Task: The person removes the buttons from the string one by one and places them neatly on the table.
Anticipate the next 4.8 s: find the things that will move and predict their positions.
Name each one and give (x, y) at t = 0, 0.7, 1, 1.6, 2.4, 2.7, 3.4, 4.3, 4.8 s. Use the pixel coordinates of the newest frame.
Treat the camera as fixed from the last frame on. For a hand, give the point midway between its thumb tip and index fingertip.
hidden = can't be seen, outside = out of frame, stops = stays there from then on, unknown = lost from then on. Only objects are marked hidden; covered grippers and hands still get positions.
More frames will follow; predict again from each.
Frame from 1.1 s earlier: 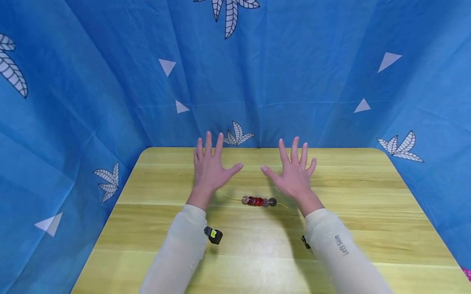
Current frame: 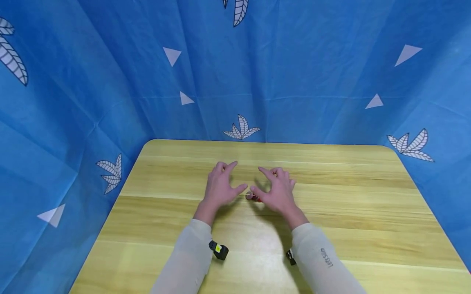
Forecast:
pale pink button: (249, 196) (249, 196) (249, 196) (248, 195) (250, 192) (252, 192) (253, 192) (247, 190) (240, 188)
left hand: (244, 173) (245, 187) (247, 192) (248, 196) (246, 190) (248, 190) (256, 192) (250, 191) (244, 189)
right hand: (256, 177) (252, 193) (252, 196) (253, 196) (256, 192) stops

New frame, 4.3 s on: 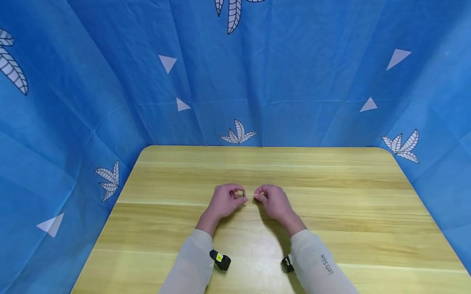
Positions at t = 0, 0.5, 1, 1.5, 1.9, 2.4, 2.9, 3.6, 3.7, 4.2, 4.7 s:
pale pink button: (244, 194) (238, 192) (231, 190) (224, 191) (219, 192) (211, 193) stops
left hand: (248, 194) (242, 192) (236, 192) (229, 191) (224, 193) (217, 194) (217, 194) (218, 193) (218, 193) (231, 186) (247, 190)

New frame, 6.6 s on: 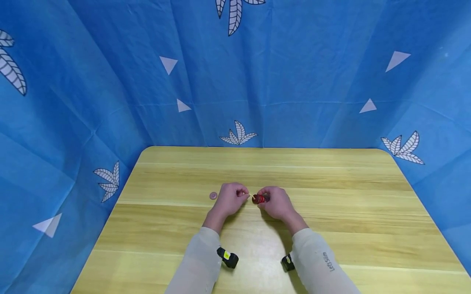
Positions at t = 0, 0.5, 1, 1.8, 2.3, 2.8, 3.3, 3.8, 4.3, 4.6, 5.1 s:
dark red button: (255, 199) (255, 196) (252, 196) (253, 196) (251, 196) (252, 196) (251, 194) (247, 193) (240, 191) (236, 189) (229, 188)
left hand: (251, 194) (249, 195) (247, 193) (250, 193) (249, 191) (256, 194) (255, 194) (251, 192) (244, 190) (240, 189) (233, 188)

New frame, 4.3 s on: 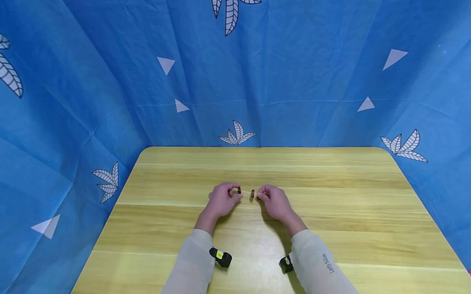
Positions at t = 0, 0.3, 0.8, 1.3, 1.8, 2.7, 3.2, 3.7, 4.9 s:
dark red button: (239, 190) (235, 188) (228, 187) (221, 188) (213, 188) (200, 194) stops
left hand: (243, 189) (239, 188) (232, 188) (226, 188) (218, 189) (204, 194) (206, 195) (209, 190) (244, 192)

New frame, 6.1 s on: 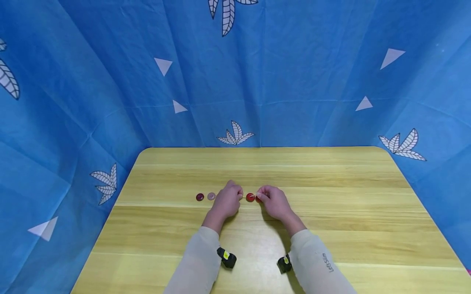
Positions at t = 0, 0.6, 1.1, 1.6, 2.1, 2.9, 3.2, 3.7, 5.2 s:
gray-brown button: hidden (246, 196) (246, 195) (244, 195) (238, 194) (225, 191) (221, 190) (213, 191) (187, 196)
left hand: (243, 196) (242, 192) (249, 195) (247, 195) (242, 194) (229, 191) (225, 190) (218, 191) (193, 196)

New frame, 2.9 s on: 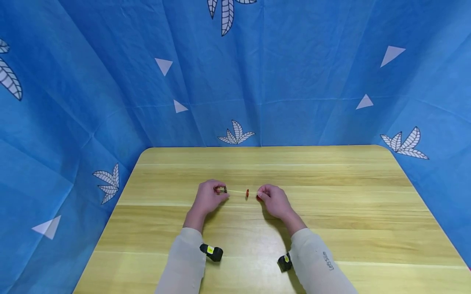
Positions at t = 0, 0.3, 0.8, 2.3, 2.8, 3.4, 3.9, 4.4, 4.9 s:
gray-brown button: (225, 190) (221, 189) (214, 190) (188, 195) stops
left hand: (230, 190) (226, 190) (219, 190) (194, 195) (194, 195) (194, 195) (195, 192) (208, 187) (226, 187)

